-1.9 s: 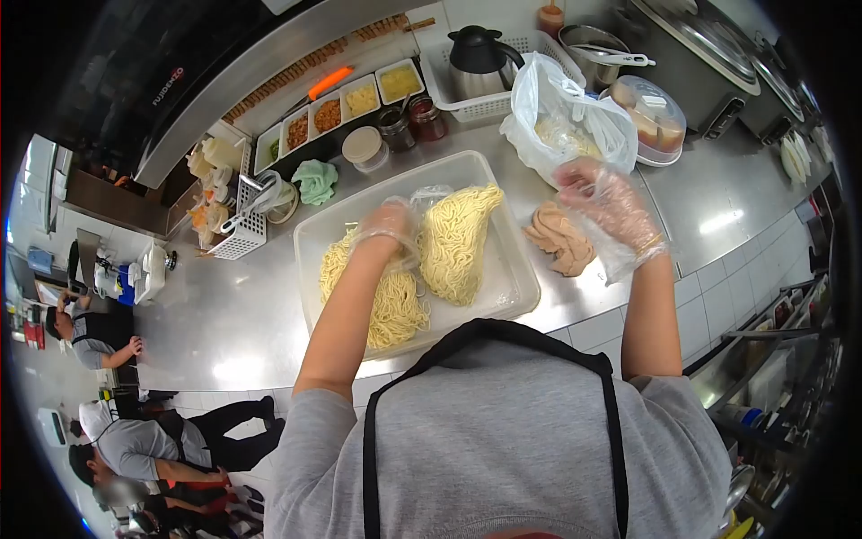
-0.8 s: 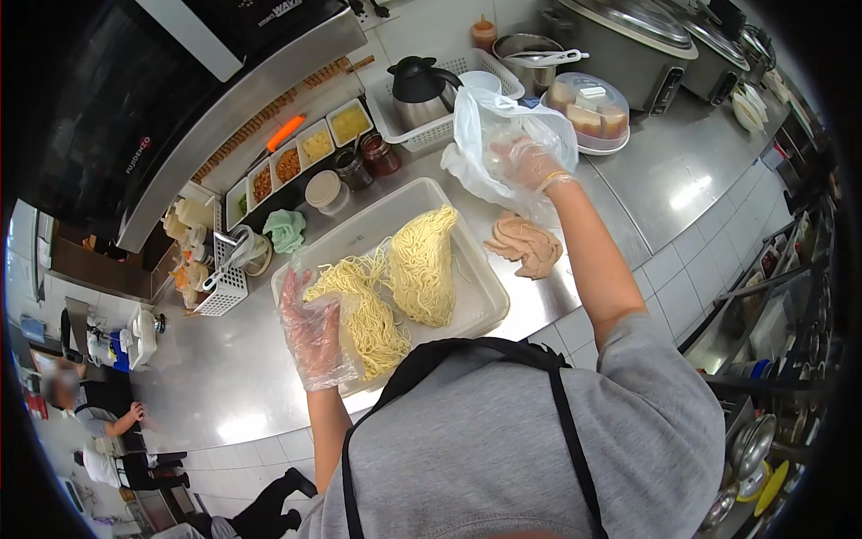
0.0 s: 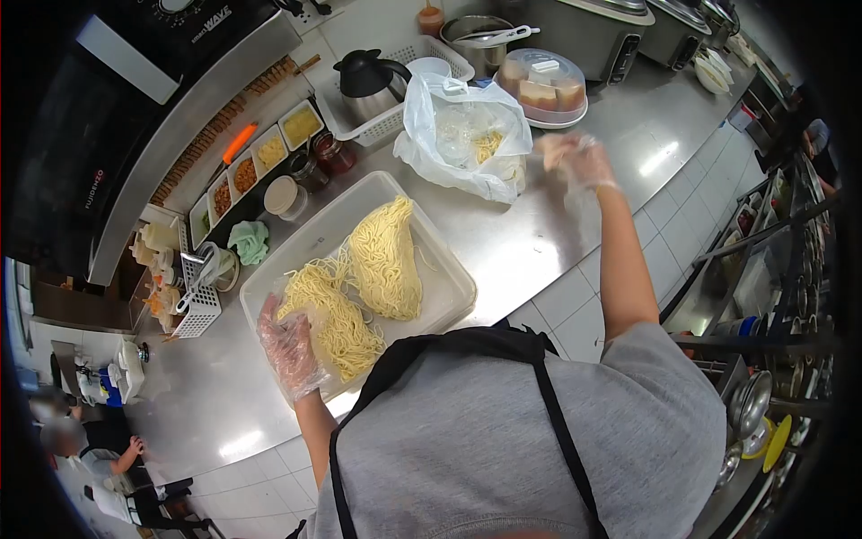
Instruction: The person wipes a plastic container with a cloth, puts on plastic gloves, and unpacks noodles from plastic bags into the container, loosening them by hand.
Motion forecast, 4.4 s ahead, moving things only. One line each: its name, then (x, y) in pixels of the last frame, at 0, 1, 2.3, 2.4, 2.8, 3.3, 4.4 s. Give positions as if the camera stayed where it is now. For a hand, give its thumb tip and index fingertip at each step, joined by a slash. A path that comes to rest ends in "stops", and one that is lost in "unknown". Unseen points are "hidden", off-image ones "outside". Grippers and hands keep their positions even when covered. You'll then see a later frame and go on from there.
peach cloth: (556, 152) (479, 257) (443, 280) stops
compact bundle of yellow noodles: (385, 260) (385, 260) (385, 260) (385, 260) (385, 260) (380, 242) (384, 240)
left hand: (306, 316)/(274, 295) (307, 321)/(283, 298) (192, 352)/(204, 278) (184, 351)/(191, 271) (164, 356)/(168, 260) (341, 246)/(322, 235) (380, 281)/(331, 231)
right hand: (556, 159)/(552, 152) (492, 246)/(486, 234) (317, 312)/(301, 276) (300, 326)/(299, 301) (317, 357)/(313, 349) (361, 255)/(365, 215) (355, 267)/(339, 231)

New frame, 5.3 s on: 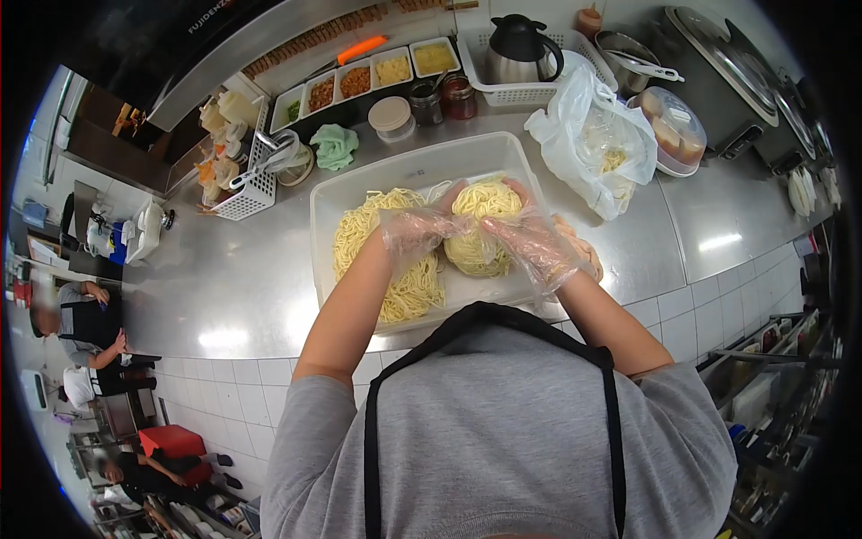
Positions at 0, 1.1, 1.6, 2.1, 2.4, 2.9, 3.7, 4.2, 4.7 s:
compact bundle of yellow noodles: (482, 225) (468, 217) (448, 224) (441, 222) (443, 221) (446, 223) (439, 225) (447, 222) (456, 227)
left hand: (471, 214)/(464, 195) (451, 196)/(427, 176) (417, 236)/(411, 192) (399, 218)/(411, 204) (409, 213)/(415, 201) (404, 213)/(411, 200) (411, 211)/(417, 204) (406, 206)/(410, 200) (421, 208)/(396, 171)
right hand: (480, 226)/(511, 180) (488, 229)/(512, 193) (501, 213)/(501, 194) (511, 212)/(493, 181) (493, 230)/(501, 189) (513, 206)/(509, 199) (493, 219)/(499, 205) (512, 199)/(512, 194) (509, 201)/(508, 186)

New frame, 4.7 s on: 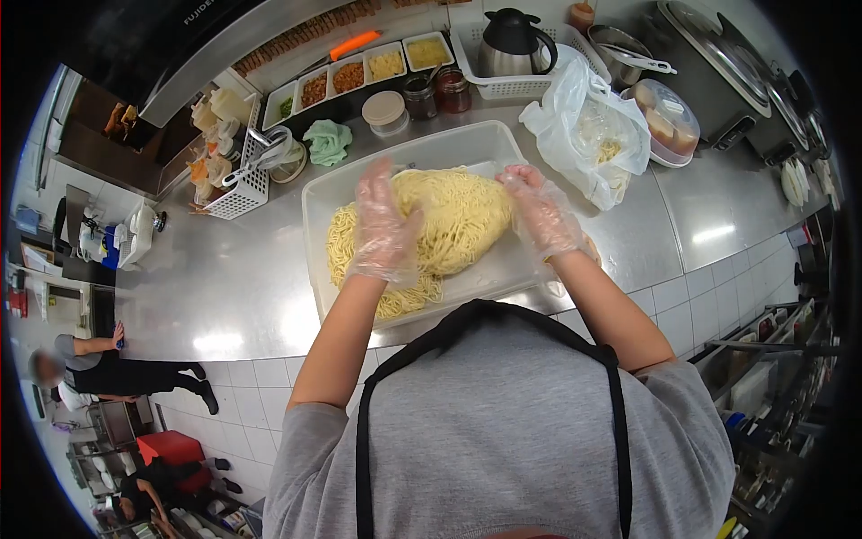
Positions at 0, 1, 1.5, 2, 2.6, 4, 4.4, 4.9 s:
left hand: (418, 199)/(393, 162) (468, 193)/(472, 181) (491, 195)/(495, 188) (468, 164)/(466, 166) (432, 172)/(435, 169) (609, 116)/(610, 110) (527, 151)/(532, 153) (554, 170)/(563, 125)
right hand: (507, 191)/(505, 177) (506, 243)/(511, 206) (512, 244)/(508, 208) (512, 248)/(508, 209) (521, 189)/(513, 179) (507, 232)/(508, 219) (499, 236)/(506, 223) (501, 237)/(504, 220)

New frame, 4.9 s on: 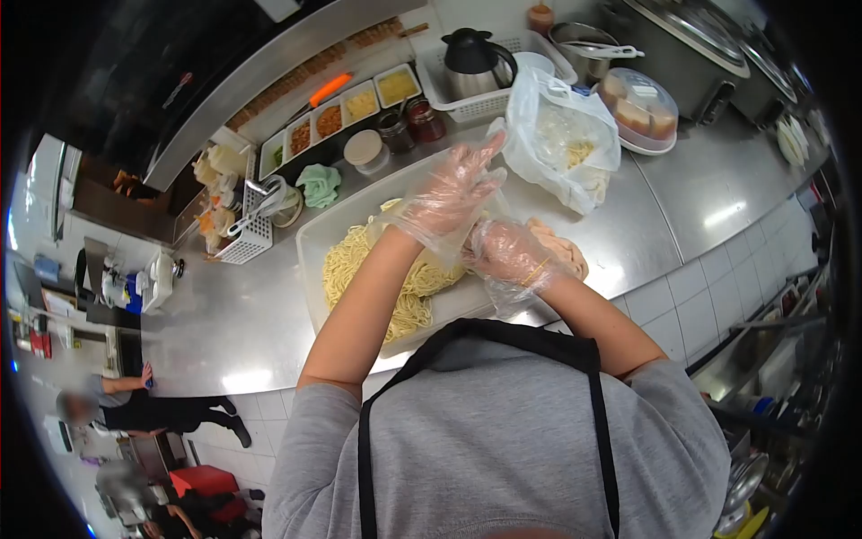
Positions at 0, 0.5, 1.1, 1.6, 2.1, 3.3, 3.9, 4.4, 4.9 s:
compact bundle of yellow noodles: (431, 267) (431, 267) (431, 267) (431, 267) (431, 267) (431, 267) (419, 244) (416, 229) (427, 230)
left hand: (502, 187)/(506, 140) (547, 167)/(551, 121) (548, 192)/(555, 144) (540, 197)/(547, 159) (515, 152)/(526, 166) (387, 254)/(363, 216) (391, 273)/(372, 209) (382, 227)/(363, 200) (420, 263)/(408, 198)
right hand: (469, 259)/(473, 241) (504, 240)/(509, 230) (557, 140)/(566, 126) (571, 141)/(575, 131) (590, 144)/(592, 141) (477, 228)/(476, 204) (462, 257)/(439, 215) (438, 213)/(438, 196) (433, 212)/(429, 191)

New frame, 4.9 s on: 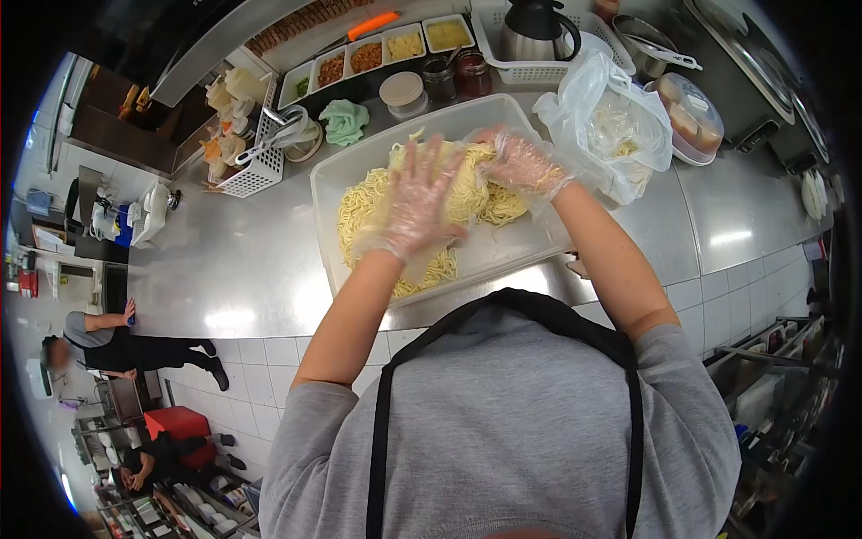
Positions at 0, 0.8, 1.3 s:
left hand: (457, 219)/(461, 147) (443, 196)/(425, 139) (429, 157)/(402, 147)
right hand: (480, 168)/(478, 145) (481, 136)/(477, 120) (471, 160)/(489, 141)

